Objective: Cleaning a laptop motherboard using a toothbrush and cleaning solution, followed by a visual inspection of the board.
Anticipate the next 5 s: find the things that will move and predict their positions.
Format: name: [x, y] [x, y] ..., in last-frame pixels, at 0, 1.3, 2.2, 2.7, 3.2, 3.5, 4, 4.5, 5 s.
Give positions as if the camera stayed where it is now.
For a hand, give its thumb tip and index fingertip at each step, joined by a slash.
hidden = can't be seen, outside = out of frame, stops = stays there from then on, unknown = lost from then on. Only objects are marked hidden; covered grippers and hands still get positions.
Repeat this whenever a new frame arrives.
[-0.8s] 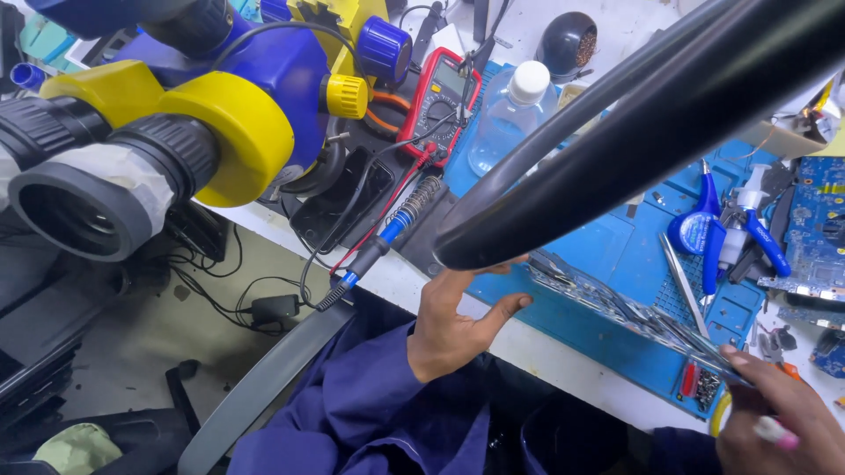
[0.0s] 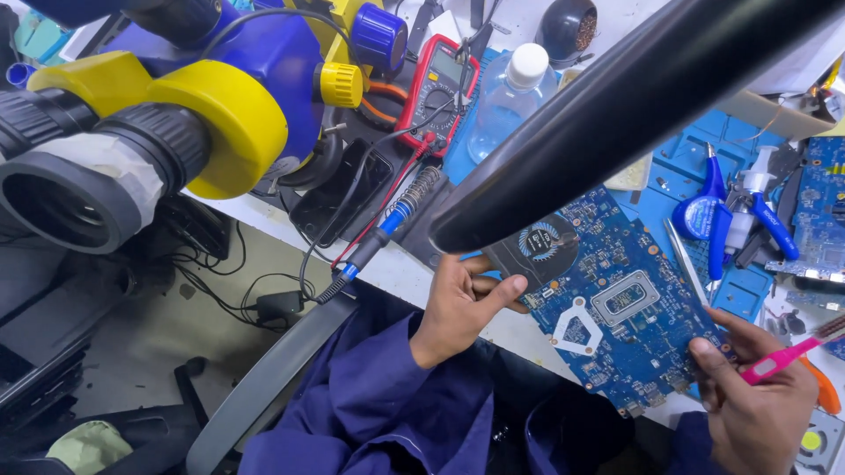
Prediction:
blue laptop motherboard with fan: [610, 298] [598, 300] [607, 307] [592, 293] [584, 295] stops
pink toothbrush: [795, 352] [751, 349] [773, 369] [769, 354] [755, 345] [753, 347] [749, 342] stops
left hand: [524, 279]/[522, 245] [508, 269]/[522, 276] [522, 292]/[521, 278] [520, 283]/[504, 243] [516, 284]/[495, 236] stops
right hand: [691, 342]/[713, 313] [675, 336]/[689, 314] [688, 341]/[710, 323] [680, 338]/[694, 319] [682, 336]/[676, 320] [682, 335]/[675, 322] [680, 334]/[672, 326] [679, 333]/[669, 327] [713, 337]/[678, 329]

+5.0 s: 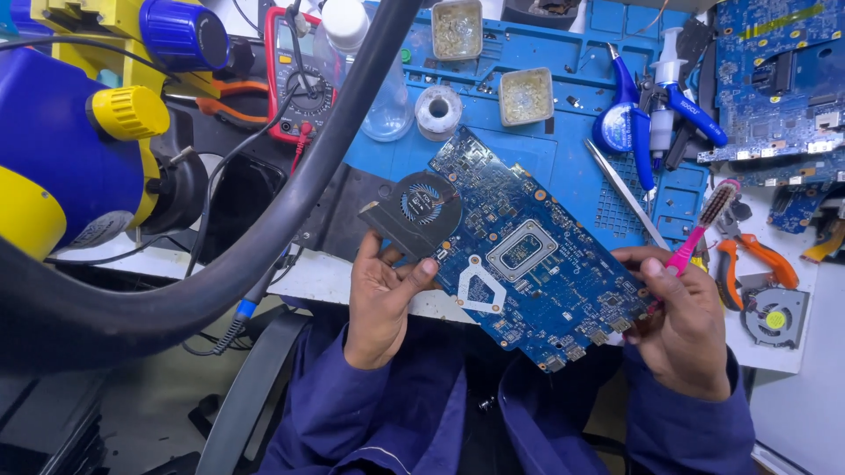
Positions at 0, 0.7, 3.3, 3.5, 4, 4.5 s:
blue laptop motherboard with fan: [508, 253] [509, 286] [573, 309] [589, 282] [593, 293] [527, 306]
pink toothbrush: [687, 251] [647, 424] hidden [653, 416] [765, 400] [685, 407]
left hand: [435, 263]/[408, 215] [370, 219]/[435, 195] [383, 389]/[379, 194] [403, 341]/[344, 219] [443, 382]/[427, 317] outside
right hand: [647, 261]/[616, 259] [629, 340]/[607, 334] [717, 350]/[699, 334] [698, 340]/[696, 295] [700, 370]/[715, 311] [608, 393]/[625, 322]

